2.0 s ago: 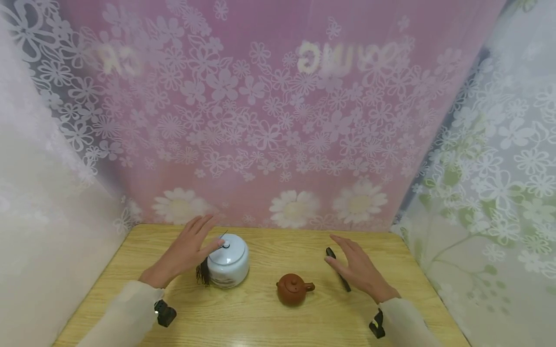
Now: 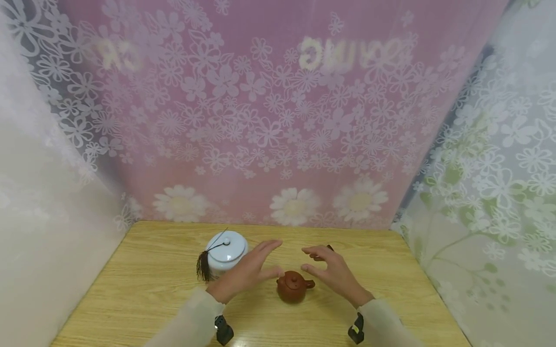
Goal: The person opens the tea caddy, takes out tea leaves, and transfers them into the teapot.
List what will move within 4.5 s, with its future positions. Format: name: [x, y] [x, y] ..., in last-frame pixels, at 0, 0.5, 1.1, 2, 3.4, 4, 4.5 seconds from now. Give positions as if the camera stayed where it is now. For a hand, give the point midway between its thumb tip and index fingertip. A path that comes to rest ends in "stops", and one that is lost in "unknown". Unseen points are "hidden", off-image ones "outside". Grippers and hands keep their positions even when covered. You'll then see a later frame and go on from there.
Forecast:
brown clay teapot lid: [293, 280] [293, 280] [293, 280] [293, 280] [303, 286] [308, 307] [305, 321]
left hand: [289, 254] [292, 265] [293, 277] stops
right hand: [307, 257] [303, 266] [298, 274] [299, 277] [311, 282] [316, 302] [313, 316]

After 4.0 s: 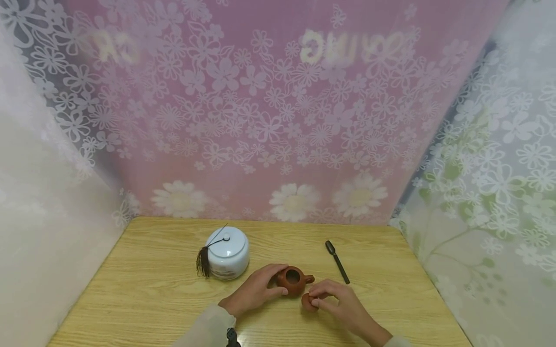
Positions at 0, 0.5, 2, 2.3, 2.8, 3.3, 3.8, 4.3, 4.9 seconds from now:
brown clay teapot lid: [308, 302] [305, 316] stops
left hand: [294, 275] [294, 275] [292, 270] [289, 259] [280, 241] [252, 226] [235, 231] [226, 240] [225, 241]
right hand: [316, 297] [313, 311] [312, 302] [311, 281] [298, 258] [281, 245] [270, 238] [257, 234] [240, 233]

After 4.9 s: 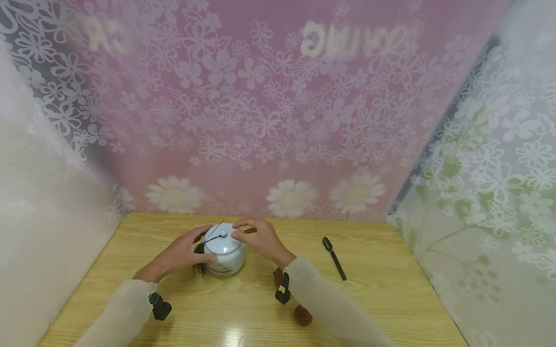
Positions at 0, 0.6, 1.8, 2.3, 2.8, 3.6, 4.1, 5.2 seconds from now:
right hand: [237, 231] [229, 232] stops

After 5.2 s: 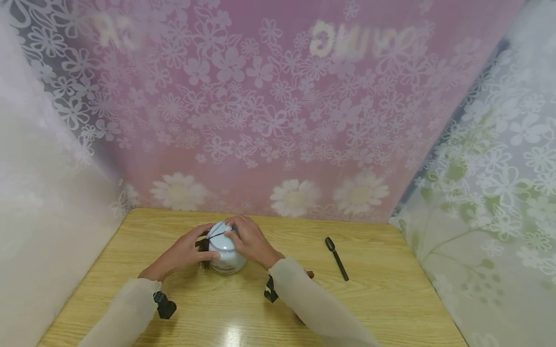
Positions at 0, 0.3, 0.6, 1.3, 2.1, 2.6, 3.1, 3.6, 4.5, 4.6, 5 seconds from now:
white caddy lid with tassel: [225, 236] [225, 236] [221, 231] [230, 247] [236, 296] [236, 316] stops
right hand: [231, 229] [232, 229] [230, 224] [236, 242] [240, 288] [241, 310] [243, 307] [267, 279] [332, 255] [336, 255] [347, 259]

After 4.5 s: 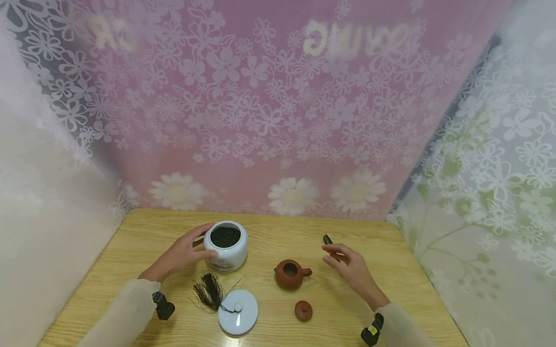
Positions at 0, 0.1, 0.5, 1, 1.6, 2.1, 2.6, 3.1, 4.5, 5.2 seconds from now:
dark tea scoop: [333, 251] [333, 251] [333, 251] [335, 254] [334, 253] [335, 249] [336, 244] [327, 228] [255, 219] [242, 225]
right hand: [329, 252] [333, 252] [345, 256] [345, 267] [353, 262] [356, 250] [357, 246] [349, 228] [277, 213] [252, 224]

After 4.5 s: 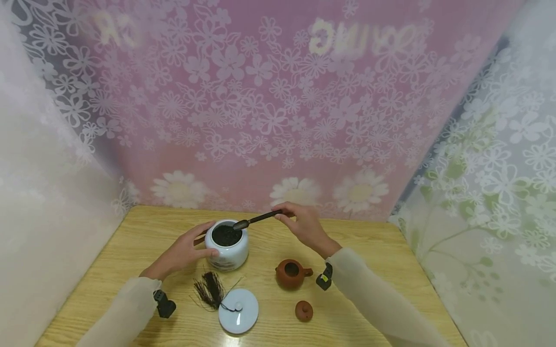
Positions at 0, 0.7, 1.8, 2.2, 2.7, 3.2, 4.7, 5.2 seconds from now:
dark tea scoop: [258, 219] [245, 224] [242, 228] [244, 227] [249, 226] [254, 223] [313, 240] [314, 255]
scoopful of dark tea leaves: hidden hidden hidden hidden [228, 232] [233, 226] [292, 239] [296, 254]
right hand: [279, 213] [254, 223] [249, 226] [254, 223] [265, 222] [274, 218] [334, 237] [338, 251]

